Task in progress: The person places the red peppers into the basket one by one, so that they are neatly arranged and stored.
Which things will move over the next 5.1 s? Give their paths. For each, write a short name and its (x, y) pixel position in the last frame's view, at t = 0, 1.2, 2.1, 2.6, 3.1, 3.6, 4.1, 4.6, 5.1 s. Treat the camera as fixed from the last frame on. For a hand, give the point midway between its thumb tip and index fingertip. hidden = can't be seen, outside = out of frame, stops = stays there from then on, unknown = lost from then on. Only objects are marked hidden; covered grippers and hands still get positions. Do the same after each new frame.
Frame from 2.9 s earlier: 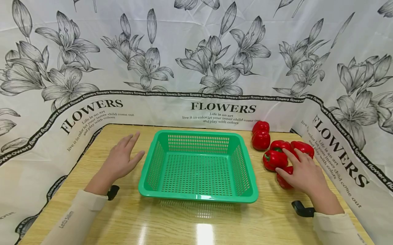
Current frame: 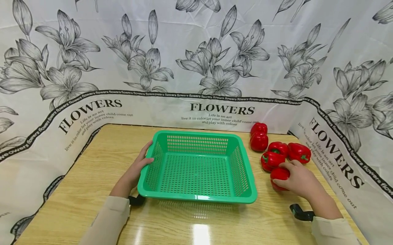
red bell pepper: (281, 178) (273, 166) (255, 155) (240, 155) (225, 154) (211, 155) (198, 158) (190, 161) (182, 163)
right hand: (282, 174) (273, 163) (255, 152) (241, 152) (227, 151) (212, 152) (200, 156) (191, 160) (184, 163)

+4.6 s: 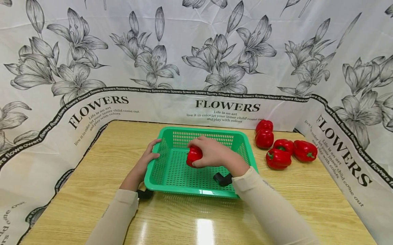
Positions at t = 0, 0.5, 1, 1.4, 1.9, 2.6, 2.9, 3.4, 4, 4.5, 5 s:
red bell pepper: (195, 157) (188, 159) (182, 163) (181, 163) (178, 167) (177, 171) (177, 172) stops
right hand: (197, 156) (189, 159) (184, 162) (182, 162) (180, 167) (178, 169) (179, 171) (179, 172) (183, 167) (192, 163) (204, 159)

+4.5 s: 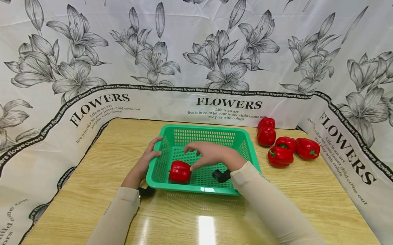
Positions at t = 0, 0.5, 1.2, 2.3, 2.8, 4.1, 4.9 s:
right hand: (194, 161) (205, 157) (222, 153) (256, 143) (267, 144) (278, 152) (280, 155)

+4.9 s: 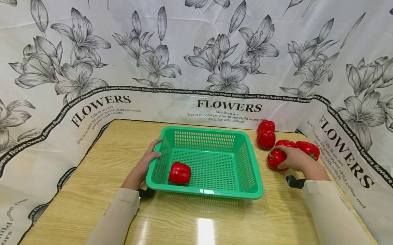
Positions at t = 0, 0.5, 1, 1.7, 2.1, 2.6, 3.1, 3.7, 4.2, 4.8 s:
red bell pepper: (278, 159) (278, 160) (277, 158) (274, 154) (269, 149) (265, 145) (255, 141) (238, 140) (226, 139) (214, 140)
right hand: (279, 158) (277, 158) (278, 155) (274, 150) (271, 144) (267, 140) (257, 137) (240, 136) (228, 136) (217, 137)

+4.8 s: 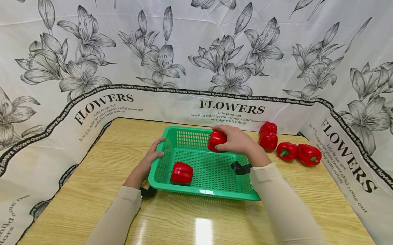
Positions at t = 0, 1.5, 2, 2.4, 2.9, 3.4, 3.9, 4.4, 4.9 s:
red bell pepper: (218, 141) (200, 147) (195, 149) (192, 149) (186, 150) (186, 152) stops
right hand: (220, 137) (201, 144) (197, 146) (193, 147) (188, 148) (187, 150) (186, 149) (186, 149) (188, 146)

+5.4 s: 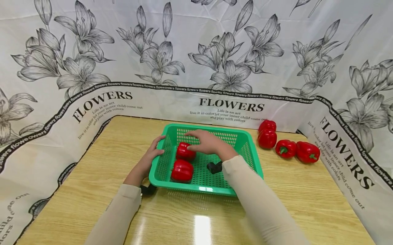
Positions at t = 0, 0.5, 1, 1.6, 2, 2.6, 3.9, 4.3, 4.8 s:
right hand: (192, 141) (204, 136) (222, 129) (248, 123) (265, 124) (279, 136) (282, 148) (288, 148) (284, 150)

